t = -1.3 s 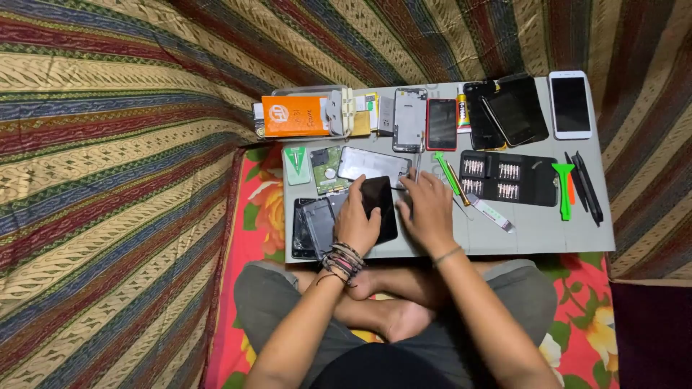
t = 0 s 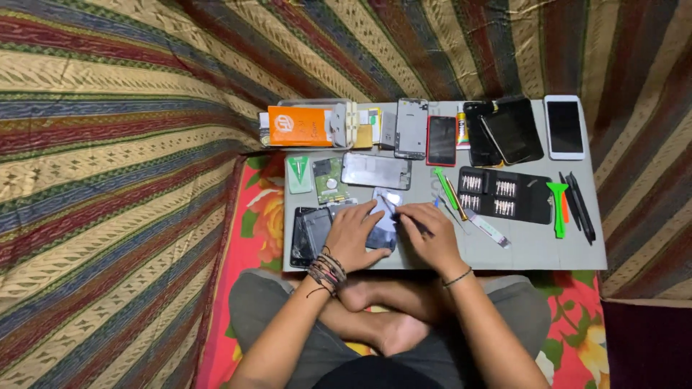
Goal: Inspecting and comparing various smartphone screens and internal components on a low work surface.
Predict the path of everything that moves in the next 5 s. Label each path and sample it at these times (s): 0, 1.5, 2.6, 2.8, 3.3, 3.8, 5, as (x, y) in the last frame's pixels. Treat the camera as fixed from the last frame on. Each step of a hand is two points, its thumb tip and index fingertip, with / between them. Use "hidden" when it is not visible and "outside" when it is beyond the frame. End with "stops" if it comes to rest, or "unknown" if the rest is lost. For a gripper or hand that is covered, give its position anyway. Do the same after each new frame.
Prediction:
thin dark-handled brush: (394, 210) (406, 220) (408, 221) (398, 214) (417, 221) (413, 229) (421, 201)
right hand: (403, 217)/(396, 211) (413, 225)/(404, 223) (399, 215)/(391, 213) (397, 214)/(389, 213) (416, 221)/(406, 217) (417, 236)/(408, 231) (387, 256)/(417, 214)

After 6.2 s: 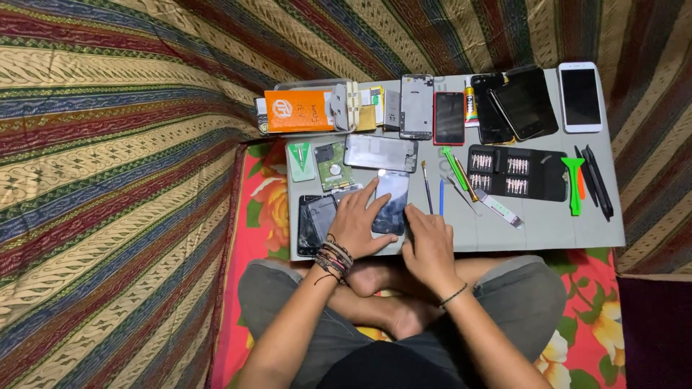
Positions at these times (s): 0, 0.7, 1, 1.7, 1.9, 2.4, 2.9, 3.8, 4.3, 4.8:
black phone screen panel: (390, 202) (390, 201) (396, 202) (447, 192) (456, 193) (511, 171) (591, 106) (576, 97) (570, 96) (570, 91)
left hand: (397, 238)/(389, 195) (395, 236)/(389, 195) (398, 237)/(390, 190) (395, 227)/(387, 198) (399, 221)/(389, 197) (459, 190)/(456, 152) (464, 186)/(458, 151) stops
right hand: (409, 243)/(407, 208) (397, 217)/(411, 202) (403, 221)/(402, 216) (448, 212)/(441, 208) (454, 214)/(446, 209) (495, 201)/(498, 188) (574, 131)/(587, 118) (558, 122)/(565, 109) (540, 124)/(556, 111) (554, 122)/(563, 117)

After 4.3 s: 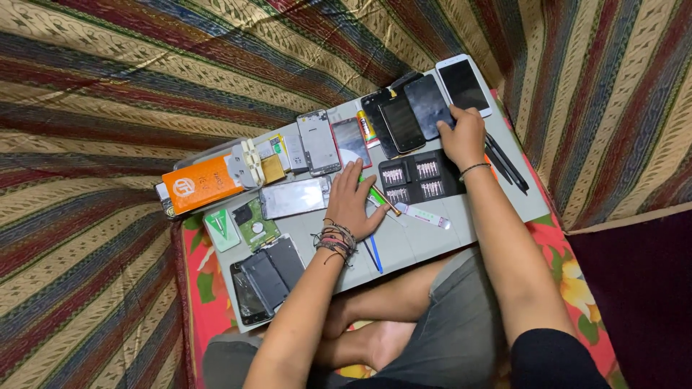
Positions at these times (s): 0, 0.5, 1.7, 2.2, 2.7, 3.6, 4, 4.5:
black phone screen panel: (429, 106) (415, 108) stops
phone with green and white patterned back: (402, 125) (402, 125) (390, 123) (390, 119) (411, 108) (354, 163) (340, 174) (338, 171)
left hand: (389, 206)/(374, 177) (388, 205)/(374, 177) (386, 204)/(371, 178) (387, 204)/(372, 178) (388, 206)/(372, 179) (382, 204)/(342, 162) (362, 190)/(333, 156) (361, 186)/(333, 154)
right hand: (442, 124)/(452, 108) (453, 118)/(459, 111) (386, 148)/(408, 121) (398, 135)/(405, 126) (429, 117)/(427, 116) (371, 182)/(371, 173) (379, 168)/(380, 161) (386, 148)/(407, 128)

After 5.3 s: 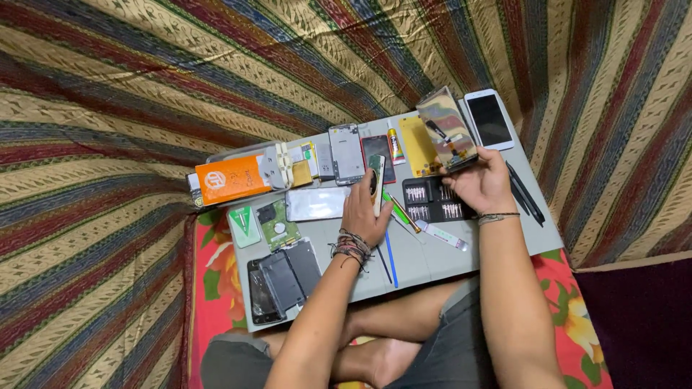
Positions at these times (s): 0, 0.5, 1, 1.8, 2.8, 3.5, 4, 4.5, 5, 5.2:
phone with green and white patterned back: (376, 184) (386, 188) (381, 186) (395, 194) stops
mirror-backed display with flex cable: (448, 130) (454, 131) (434, 141) (437, 155) (439, 203) (362, 241) (343, 248) (331, 252) (330, 254) (322, 253)
screen with dark and silver back plate: hidden hidden hidden hidden (453, 196) (373, 248) (358, 256) (369, 251) (369, 251) (357, 253)
left hand: (392, 201)/(370, 168) (396, 208)/(379, 173) (390, 203)/(375, 174) (402, 216)/(393, 183) (401, 220)/(386, 186) (390, 273)/(361, 245) (367, 278)/(344, 252) (356, 278)/(324, 250) (357, 281)/(289, 248) (354, 278)/(293, 245)
right hand: (480, 145)/(461, 147) (489, 154)/(463, 151) (450, 157)/(450, 155) (464, 177)/(448, 182) (479, 238)/(445, 222) (392, 289)/(377, 269) (378, 289)/(367, 276) (385, 277)/(375, 270) (381, 276)/(380, 267) (383, 272)/(388, 256)

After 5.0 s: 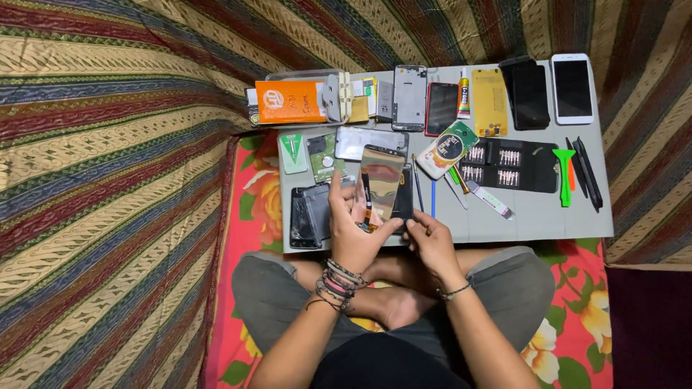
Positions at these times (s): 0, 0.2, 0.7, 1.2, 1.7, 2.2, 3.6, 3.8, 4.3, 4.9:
mirror-backed display with flex cable: (379, 188) (371, 186) (399, 188) (441, 182) (448, 181) (451, 184) (423, 208) (417, 213) (406, 219) (398, 222)
screen with dark and silver back plate: (403, 196) (387, 194) stops
grey metal phone midframe: (410, 98) (410, 98) (410, 98) (410, 98) (413, 91) (415, 77) (294, 236) (302, 233) (320, 249) (323, 249)
left hand: (402, 221)/(336, 173) (402, 218)/(339, 172) (380, 211)/(363, 172) (415, 135)/(402, 111) (398, 120)/(420, 47) (401, 79)/(427, 19) (263, 167)/(295, 183) (246, 179)/(303, 178) (280, 190)/(316, 175) (294, 202)/(324, 156)
right hand: (412, 223)/(410, 214) (418, 219)/(424, 204) (407, 221)/(402, 224) (447, 206)/(440, 211) (456, 208)/(447, 203) (459, 211)/(451, 208) (443, 241)/(436, 246) (436, 247)/(430, 251) (423, 258)/(415, 260) (418, 263)/(410, 258)

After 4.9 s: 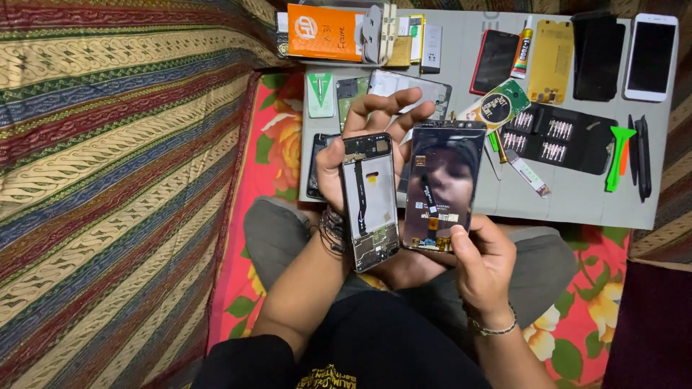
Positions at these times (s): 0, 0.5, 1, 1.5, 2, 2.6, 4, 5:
mirror-backed display with flex cable: (442, 187) (438, 188) (444, 187) (540, 166) (529, 159) (511, 155) (507, 163) (462, 169)
grey metal phone midframe: (370, 201) (375, 200) (385, 199) (426, 188) (437, 200) (403, 188) (396, 187) (389, 184)
left hand: (344, 145)/(385, 97) (350, 143)/(393, 130) (353, 120)/(372, 137) (387, 155)/(387, 139) (425, 170)/(419, 159) (344, 153)/(409, 146) (340, 146)/(408, 144) (336, 151)/(394, 140)
right hand: (458, 234)/(449, 227) (450, 239)/(446, 226) (465, 227)/(453, 231) (524, 208)/(510, 208) (514, 199)/(502, 198) (505, 199)/(489, 196) (501, 208)/(494, 213) (475, 211)/(471, 204)

